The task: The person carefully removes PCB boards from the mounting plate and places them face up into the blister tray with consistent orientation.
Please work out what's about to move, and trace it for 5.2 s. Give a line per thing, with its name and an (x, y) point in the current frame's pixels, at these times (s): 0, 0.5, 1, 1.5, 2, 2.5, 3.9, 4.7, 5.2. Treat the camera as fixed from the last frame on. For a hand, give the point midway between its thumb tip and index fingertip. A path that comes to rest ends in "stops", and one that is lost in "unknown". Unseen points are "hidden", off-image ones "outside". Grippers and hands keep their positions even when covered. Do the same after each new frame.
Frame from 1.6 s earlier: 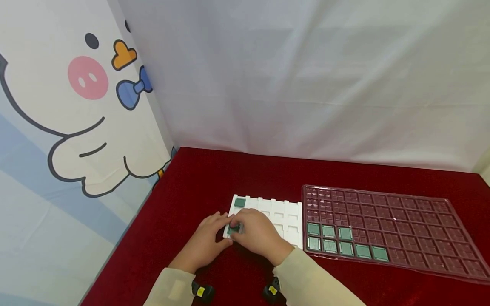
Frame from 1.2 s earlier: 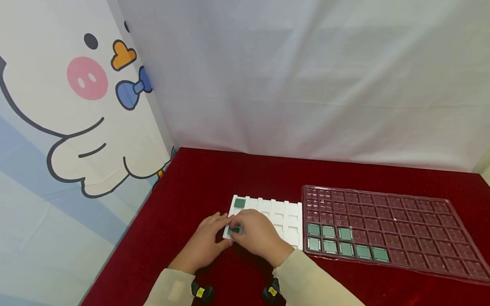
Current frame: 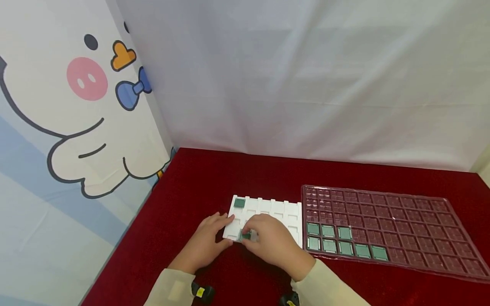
small green square PCB: (247, 235) (257, 233) (272, 231) (294, 225) (310, 223) (329, 215) (354, 225) (357, 231) (358, 233)
right hand: (240, 233) (250, 232) (264, 230) (285, 225) (301, 222) (321, 214) (344, 223) (347, 229) (347, 231)

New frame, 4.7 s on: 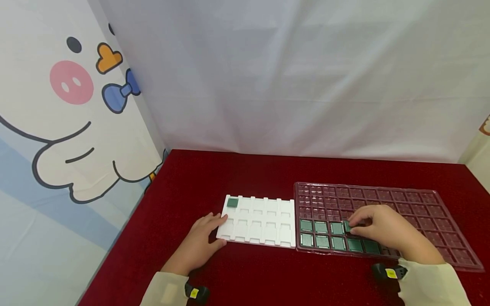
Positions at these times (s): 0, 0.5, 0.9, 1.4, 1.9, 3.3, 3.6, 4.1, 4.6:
right hand: (339, 225) (339, 226) (339, 225) (338, 222) (324, 219) (290, 215) (280, 214) (265, 212) (250, 213)

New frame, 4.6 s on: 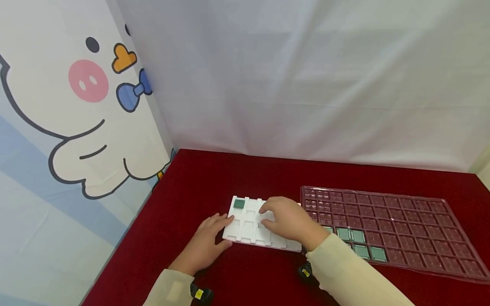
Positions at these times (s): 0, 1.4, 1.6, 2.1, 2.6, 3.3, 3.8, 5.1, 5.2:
right hand: (257, 214) (240, 203) (239, 202) stops

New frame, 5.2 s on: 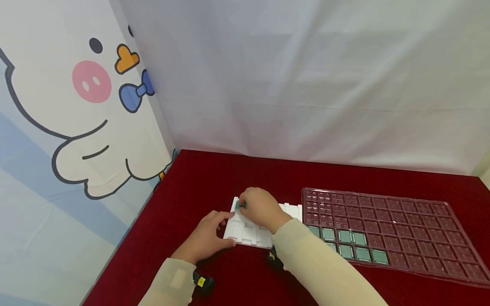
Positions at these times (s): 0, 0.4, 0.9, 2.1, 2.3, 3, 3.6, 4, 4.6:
small green square PCB: (240, 205) (242, 207) (244, 211) (253, 219) (256, 220) (263, 227) (271, 228) (274, 229) (281, 232)
right hand: (237, 204) (239, 207) (241, 211) (251, 221) (254, 222) (261, 227) (267, 229) (271, 230) (277, 233)

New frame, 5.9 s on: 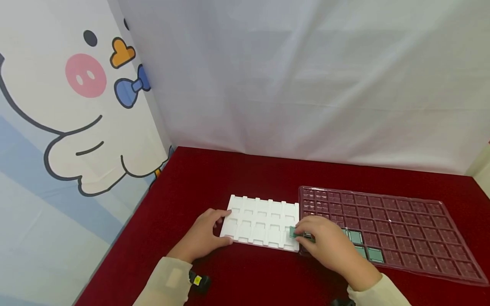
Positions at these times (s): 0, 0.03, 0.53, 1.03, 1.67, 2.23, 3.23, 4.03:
small green square PCB: (294, 232) (295, 232) (304, 234) (314, 234) (327, 235) (337, 234) (355, 234) hidden
right hand: (289, 233) (290, 233) (298, 236) (307, 236) (318, 235) (328, 235) (343, 236) unknown

